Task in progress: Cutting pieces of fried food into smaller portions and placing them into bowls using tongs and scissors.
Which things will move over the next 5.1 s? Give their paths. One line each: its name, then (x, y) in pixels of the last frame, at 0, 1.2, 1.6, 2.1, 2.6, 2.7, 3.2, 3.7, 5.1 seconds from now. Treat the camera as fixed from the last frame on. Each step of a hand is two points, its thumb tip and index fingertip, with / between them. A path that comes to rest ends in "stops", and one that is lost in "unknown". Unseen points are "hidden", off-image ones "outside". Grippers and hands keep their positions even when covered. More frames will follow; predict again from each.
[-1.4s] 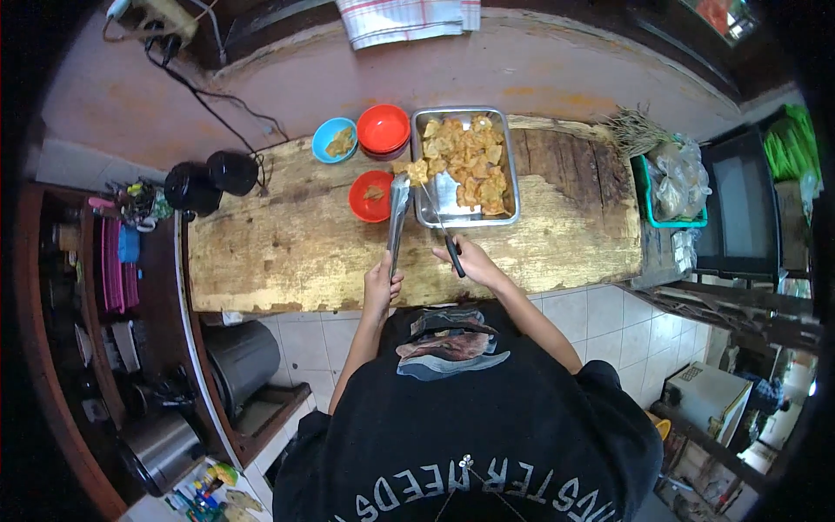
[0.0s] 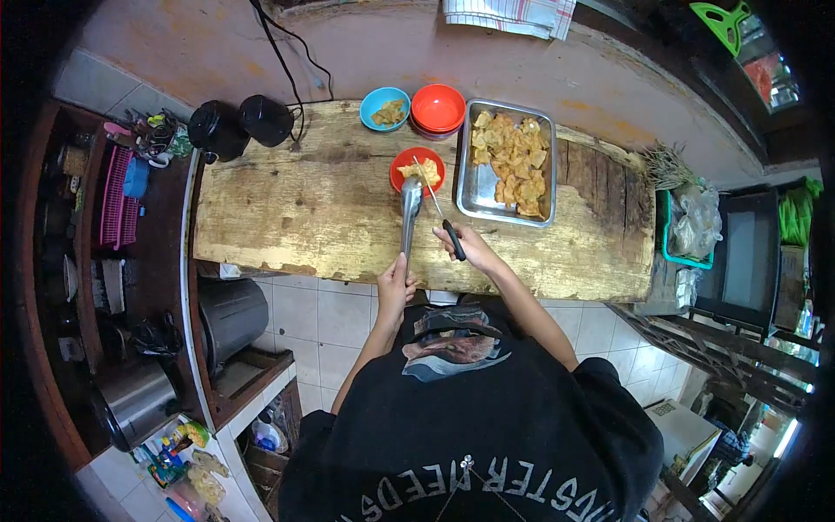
black-handled scissors: (442, 218) (441, 218) (446, 214) (449, 211) (457, 208) (460, 207) (469, 208) (479, 208) (442, 212)
large piece of fried food: (421, 172) (410, 179) (416, 180) (415, 175) (428, 171) (431, 169) (431, 175) (436, 182) (426, 170)
left hand: (402, 253)/(411, 268) (394, 251)/(403, 263) (393, 249)/(402, 261) (392, 247)/(400, 260) (393, 244)/(400, 255) (394, 242)/(401, 255) (385, 241)/(391, 255) (383, 243)/(387, 260) (407, 253)/(416, 270)
right hand: (436, 230)/(445, 244) (437, 230)/(452, 246) (441, 221)/(455, 242) (445, 218)/(453, 238) (456, 217)/(465, 237) (460, 216)/(467, 237) (473, 217)/(480, 239) (482, 216)/(495, 236) (437, 221)/(449, 239)

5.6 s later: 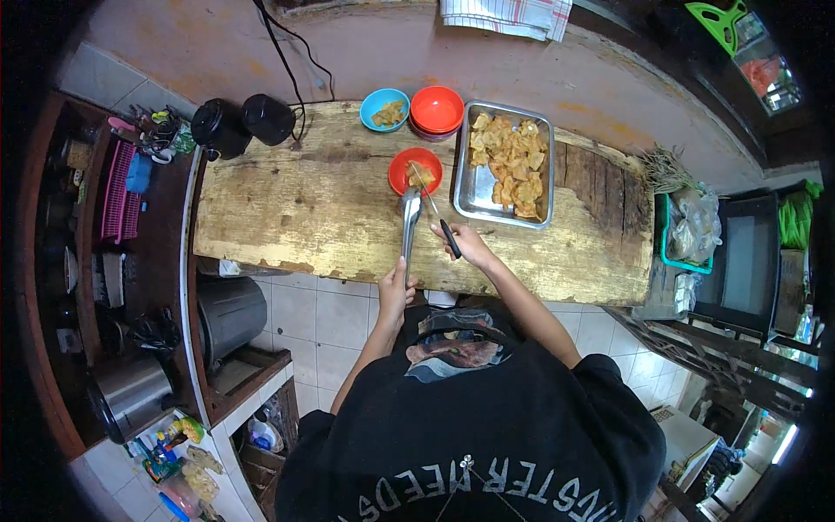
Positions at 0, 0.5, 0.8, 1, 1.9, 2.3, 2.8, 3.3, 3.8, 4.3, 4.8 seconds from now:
metal tongs: (408, 226) (408, 224) (406, 221) (403, 220) (463, 192) (461, 189) (449, 201) (392, 217) (371, 224) (376, 215) (378, 203)
black-handled scissors: (440, 219) (442, 218) (443, 212) (454, 211) (535, 223) (528, 220) (511, 223) (470, 227) (443, 224) (446, 216) (445, 208)
piece of fried food: hidden hidden hidden hidden hidden hidden (477, 162) (432, 175) (409, 184) (416, 180) (416, 173)
left hand: (402, 257)/(409, 274) (400, 254)/(407, 273) (398, 249)/(406, 264) (392, 243)/(401, 258) (451, 195)/(454, 214) (449, 193)/(450, 210) (434, 218)/(436, 231) (364, 241)/(365, 258) (343, 248)/(345, 264) (346, 235)/(343, 250) (350, 220)/(344, 237)
right hand: (434, 229)/(447, 244) (435, 227)/(445, 241) (437, 217)/(449, 236) (448, 217)/(458, 238) (530, 229)/(523, 248) (524, 227)/(517, 245) (508, 229)/(507, 248) (471, 239)/(480, 253) (442, 234)/(452, 247) (444, 228)/(459, 244) (443, 219)/(460, 236)

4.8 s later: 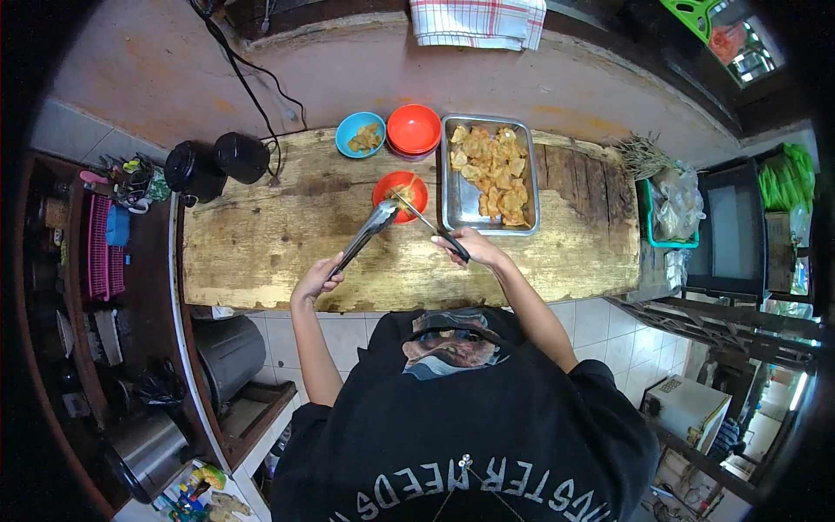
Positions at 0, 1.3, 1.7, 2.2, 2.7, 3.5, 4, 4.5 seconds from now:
metal tongs: (367, 232) (360, 234) (363, 223) (442, 208) (447, 197) (435, 211) (394, 245) (389, 235)
black-handled scissors: (434, 230) (436, 220) (452, 221) (502, 225) (508, 230) (507, 224) (481, 245) (460, 229)
piece of fried food: hidden hidden hidden hidden hidden (473, 183) (437, 218) (434, 186)
left hand: (341, 254)/(337, 271) (341, 246)/(341, 262) (340, 228)/(349, 248) (426, 217)/(427, 240) (436, 203)/(435, 222) (411, 226)/(414, 235) (364, 261)/(364, 275) (365, 262)/(369, 277)
right hand: (434, 240)/(453, 255) (437, 235)/(452, 247) (449, 234)/(466, 252) (495, 237)/(494, 255) (506, 243)/(503, 263) (505, 238)/(507, 253) (485, 260)/(500, 267) (454, 242)/(466, 257)

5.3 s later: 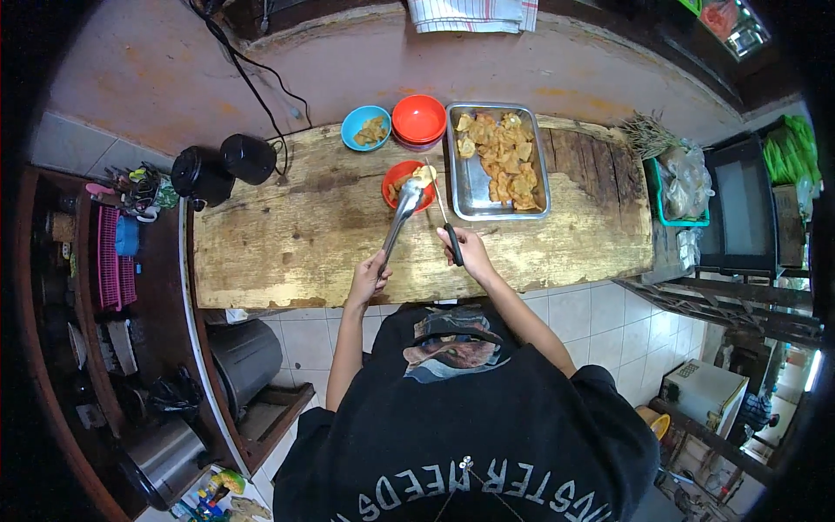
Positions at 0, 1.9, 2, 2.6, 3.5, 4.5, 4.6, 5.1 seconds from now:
metal tongs: (399, 221) (381, 221) (381, 221) (378, 225) (379, 224) (379, 218) (379, 217) (380, 224)
piece of fried food: (421, 176) (414, 192) (414, 193) (416, 196) stops
left hand: (382, 252)/(391, 260) (353, 244)/(354, 256) (353, 244)/(354, 256) (352, 240)/(351, 254) (349, 237)/(351, 250) stops

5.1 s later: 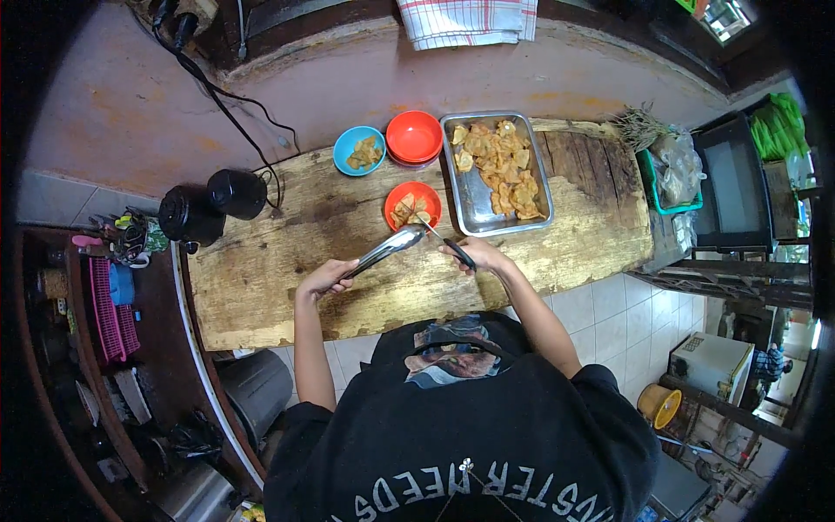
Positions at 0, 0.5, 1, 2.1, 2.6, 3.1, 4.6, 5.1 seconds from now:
metal tongs: (385, 249) (385, 248) (374, 234) (555, 209) (561, 190) (565, 185) (573, 186) (573, 186)
black-handled scissors: (442, 239) (444, 236) (456, 230) (578, 206) (574, 193) stops
red plastic bowl: (412, 209) (412, 209) (412, 209) (412, 209) (412, 209) (412, 209) (324, 184) (317, 167)
left hand: (357, 261)/(353, 276) (357, 259)/(351, 275) (347, 245)/(359, 254) (560, 227)/(540, 199) (566, 211)/(543, 187) (564, 222)/(548, 202) (306, 200)/(305, 200) (307, 190)/(308, 188)
right hand: (440, 249)/(462, 263) (443, 247)/(460, 261) (449, 239)/(467, 256) (570, 224)/(582, 228) (570, 216)/(582, 213) (576, 207)/(581, 210) (348, 212)/(346, 190) (342, 201)/(337, 182)

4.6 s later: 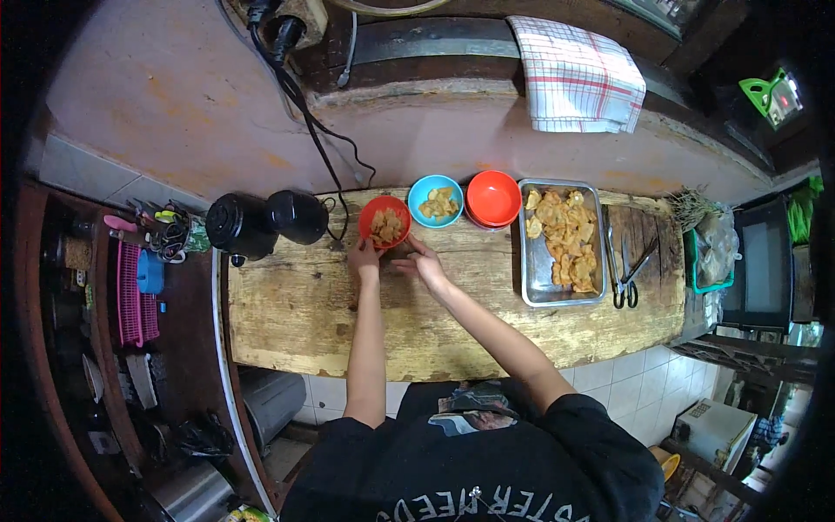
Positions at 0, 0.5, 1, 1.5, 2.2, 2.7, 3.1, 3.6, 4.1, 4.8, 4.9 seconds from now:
metal tongs: (625, 261) (625, 261) (625, 261) (625, 261) (625, 261) (625, 261) (625, 261) (616, 260) (618, 261) (552, 264) (543, 270)
red plastic bowl: (385, 222) (380, 204) stops
red plastic bowl: (493, 197) (493, 197) (491, 196) (492, 194) (475, 277) (476, 279) (482, 282) stops
left hand: (365, 236)/(362, 235) (368, 226)/(367, 224) (462, 209)/(457, 197) (471, 209)/(461, 196) (455, 291)/(443, 276) (468, 296)/(452, 286) (591, 277)/(586, 264) (607, 268)/(587, 253) (619, 270)/(607, 261) (550, 284)/(540, 280) (535, 286)/(529, 285)
right hand: (410, 258)/(408, 234) (407, 248)/(404, 227) (517, 211)/(524, 200) (511, 211)/(521, 198) (501, 295)/(507, 275) (514, 301)/(515, 283) (621, 276)/(627, 277) (615, 270)/(621, 272) (613, 288)/(615, 275) (617, 286)/(629, 278) (611, 289)/(623, 281)

